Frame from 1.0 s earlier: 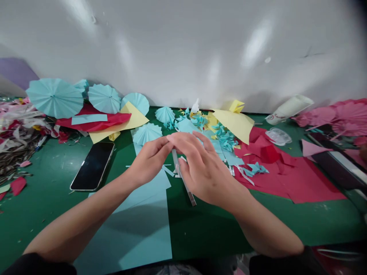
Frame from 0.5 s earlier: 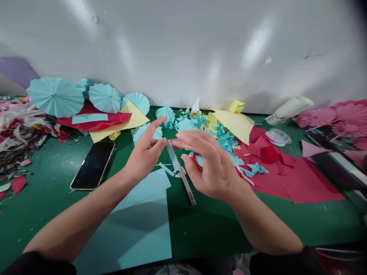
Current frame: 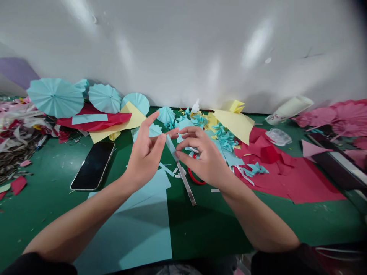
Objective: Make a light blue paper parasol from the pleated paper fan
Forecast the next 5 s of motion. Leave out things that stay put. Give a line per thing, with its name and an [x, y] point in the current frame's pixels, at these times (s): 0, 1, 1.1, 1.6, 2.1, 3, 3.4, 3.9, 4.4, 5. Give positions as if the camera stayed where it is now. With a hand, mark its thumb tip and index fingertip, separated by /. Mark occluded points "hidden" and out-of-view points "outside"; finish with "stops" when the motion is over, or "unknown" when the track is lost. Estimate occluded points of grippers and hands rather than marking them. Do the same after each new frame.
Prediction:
small light blue paper strip: [171, 147] [172, 140] stops
left hand: [167, 134]/[161, 113] [178, 143]/[176, 148] [179, 144]/[176, 150] [179, 142]/[175, 148] [181, 146]/[179, 151] [180, 147]/[177, 153] [179, 147]/[176, 154] [179, 147]/[178, 155] [182, 147]/[179, 153] [179, 146]/[176, 152]
right hand: [176, 153]/[176, 154] [181, 149]/[184, 154] [181, 149]/[184, 154] [184, 145]/[186, 151] [183, 148]/[186, 155] [184, 149]/[185, 154] [182, 148]/[186, 155] [183, 150]/[187, 156] [184, 151]/[188, 156] [184, 150]/[185, 153]

